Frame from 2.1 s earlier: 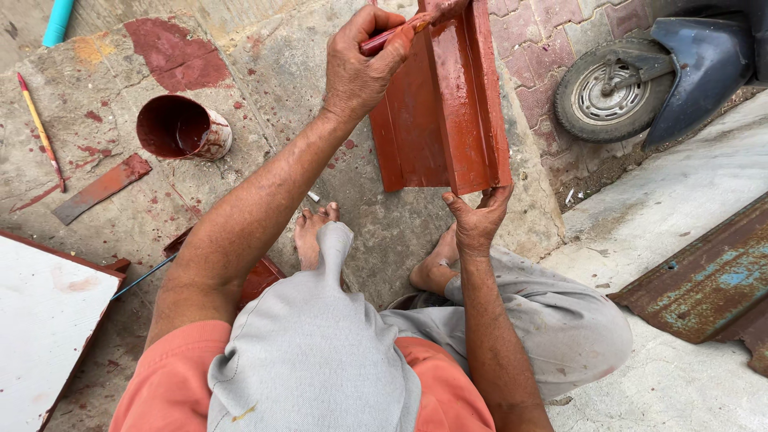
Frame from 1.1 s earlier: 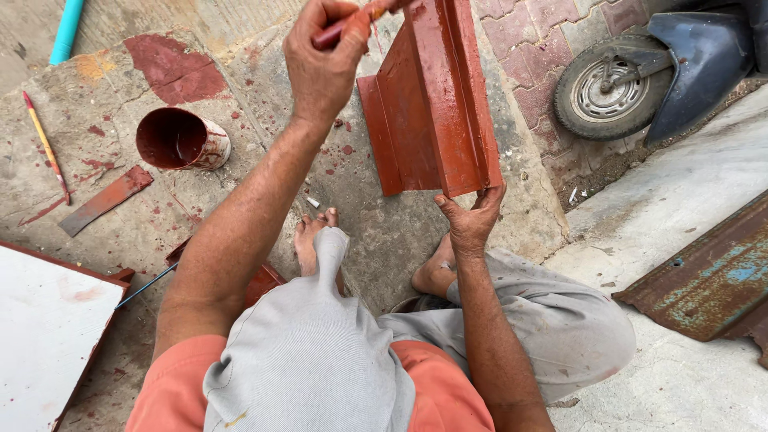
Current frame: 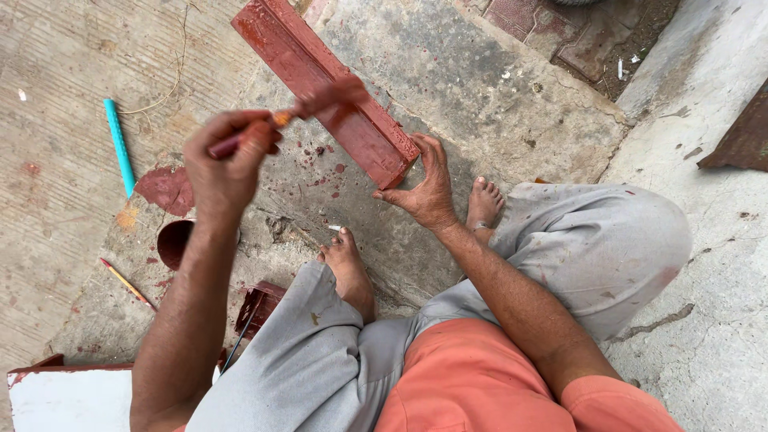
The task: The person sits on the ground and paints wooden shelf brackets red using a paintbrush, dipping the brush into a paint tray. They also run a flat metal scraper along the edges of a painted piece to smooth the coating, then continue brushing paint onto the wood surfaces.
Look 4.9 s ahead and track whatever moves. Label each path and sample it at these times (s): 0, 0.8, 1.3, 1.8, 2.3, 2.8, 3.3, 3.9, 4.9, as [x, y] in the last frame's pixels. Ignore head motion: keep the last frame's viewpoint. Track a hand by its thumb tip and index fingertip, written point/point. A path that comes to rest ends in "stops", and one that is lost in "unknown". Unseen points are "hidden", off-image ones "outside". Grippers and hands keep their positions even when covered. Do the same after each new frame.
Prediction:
paintbrush with red handle: [286, 116] [277, 107] [239, 59] [198, 19] outside [267, 69] [289, 139] [250, 119] [347, 150]
red-painted wooden shelf: [326, 94] [329, 91] [330, 95] [330, 96] [318, 102] [316, 108] [313, 98] [326, 96] [361, 101]
left hand: [269, 126]/[269, 119] [230, 88]/[233, 84] [195, 37]/[199, 34] [157, 9]/[162, 6] outside [250, 61]/[250, 62] [263, 145]/[264, 139] [253, 150]/[245, 146] [344, 174]/[337, 154]
right hand: [374, 200]/[410, 135] [374, 201]/[408, 137] [373, 202]/[407, 138] [372, 203]/[404, 139] [356, 208]/[389, 145] [346, 214]/[380, 150] [344, 208]/[382, 145] [359, 200]/[397, 140] [387, 187]/[421, 132]

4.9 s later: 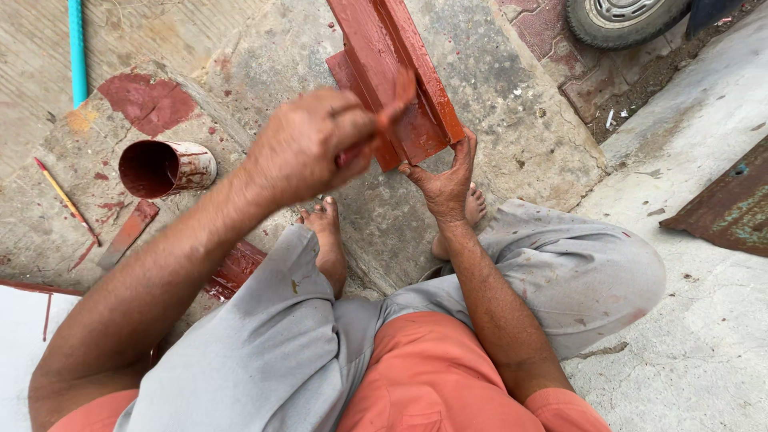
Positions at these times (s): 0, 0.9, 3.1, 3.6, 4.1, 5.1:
paintbrush with red handle: [382, 120] [346, 149] hidden hidden [175, 92] [228, 115]
red-painted wooden shelf: [394, 72] [391, 76] [381, 51] [386, 47] [432, 76] [439, 82]
left hand: [370, 144]/[370, 121] [325, 142]/[323, 130] unknown
right hand: [395, 168]/[442, 122] [390, 172]/[439, 123] [419, 147]/[434, 127] [427, 141]/[444, 123] [455, 134]/[474, 113] [460, 117]/[474, 114]

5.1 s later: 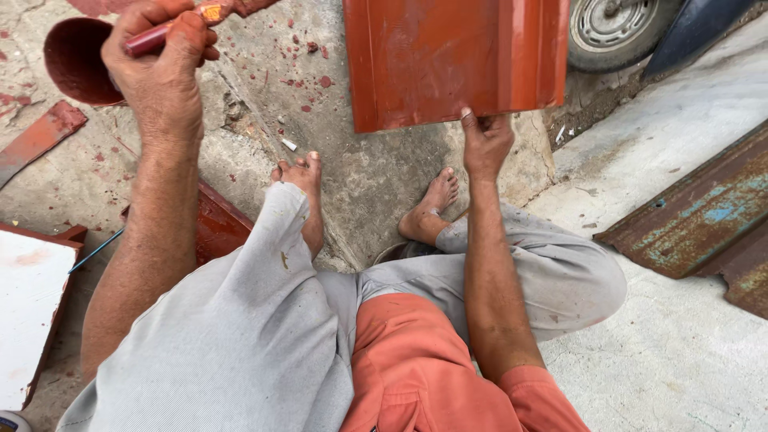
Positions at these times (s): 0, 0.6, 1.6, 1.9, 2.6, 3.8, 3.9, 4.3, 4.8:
paintbrush with red handle: [210, 14] [181, 16] [145, 33] [131, 19] [130, 77] [212, 128] [210, 124] [206, 123] [193, 127]
red-painted wooden shelf: [454, 54] [466, 67] [403, 57] [407, 59] [385, 64] [394, 93] [389, 82] [385, 75] [386, 74]
left hand: [192, 12]/[185, 6] [154, 25]/[146, 13] [115, 47]/[103, 35] [98, 29]/[85, 18] [88, 89]/[81, 79] [182, 134]/[185, 127] [183, 132]/[185, 125] [178, 126]/[178, 120] [168, 131]/[168, 123]
right hand: [466, 98]/[478, 99] outside [418, 65]/[442, 28] [447, 113]/[475, 81] [437, 143]/[447, 126] [467, 137]/[466, 129] [467, 138]/[467, 131] [461, 137]/[464, 130] [441, 107]/[446, 95]

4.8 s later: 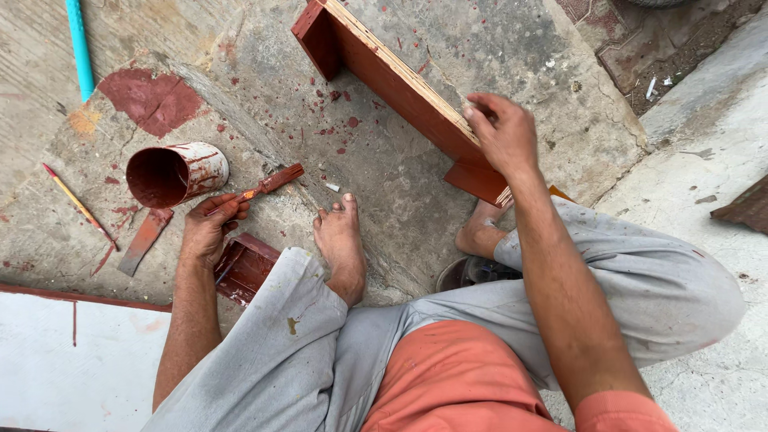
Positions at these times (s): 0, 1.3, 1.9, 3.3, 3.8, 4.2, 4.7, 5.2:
paintbrush with red handle: [254, 192] [270, 161] [282, 82] [287, 16] [258, 14] [278, 28] [264, 48] [281, 24]
left hand: [236, 201]/[236, 193] [244, 177]/[242, 168] [258, 94]/[262, 81] [296, 27]/[288, 19] [258, 21]/[252, 15] [270, 34]/[264, 29] [251, 69]/[247, 59] [289, 40]/[277, 33]
right hand: [466, 113]/[469, 99] [421, 66]/[421, 59] [463, 107]/[464, 101] [461, 108]/[460, 104] [461, 108]/[460, 104] [460, 108]/[459, 102] [459, 108]/[458, 102] [475, 115]/[477, 108]

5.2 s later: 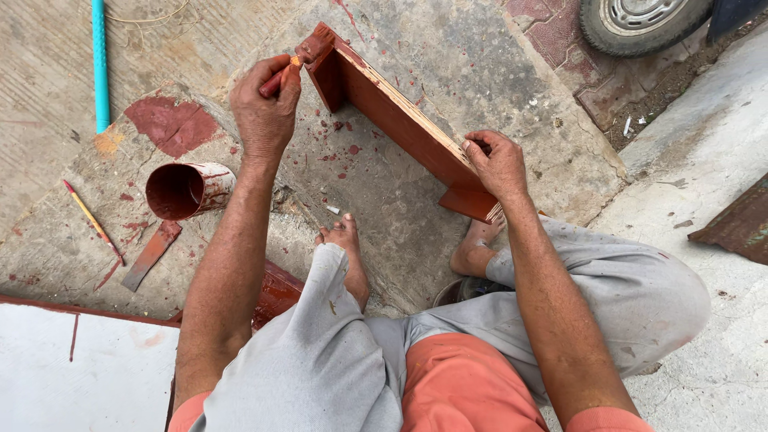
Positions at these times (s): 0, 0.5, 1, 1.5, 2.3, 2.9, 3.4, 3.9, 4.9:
paintbrush with red handle: [295, 62] [298, 65] [316, 86] [270, 61] [304, 35] [300, 22] [297, 13] [288, 119] hidden
red-painted wooden shelf: [400, 122] [399, 123] [398, 123] [397, 122] [398, 122] [398, 120] [399, 122] [419, 128] [425, 130]
left hand: [301, 75]/[291, 70] [316, 89]/[311, 86] [330, 105]/[325, 98] [278, 67]/[270, 64] [319, 24]/[306, 34] unknown
right hand: [466, 144]/[468, 138] [468, 146]/[470, 140] [468, 145]/[471, 139] [467, 145]/[469, 138] [470, 144]/[472, 138] [468, 143]/[470, 137] [468, 144]/[471, 138] [487, 136]/[486, 131] [494, 122]/[490, 117]

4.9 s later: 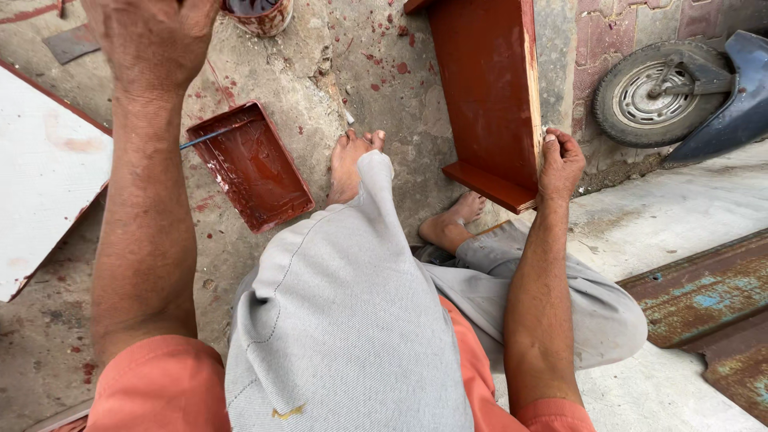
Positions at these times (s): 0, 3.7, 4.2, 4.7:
red-painted wooden shelf: [486, 96] [490, 113] [488, 107] [481, 99]
right hand: [551, 129]/[548, 123] [549, 134]/[541, 130] [541, 134]/[535, 131] [531, 137]/[527, 133]

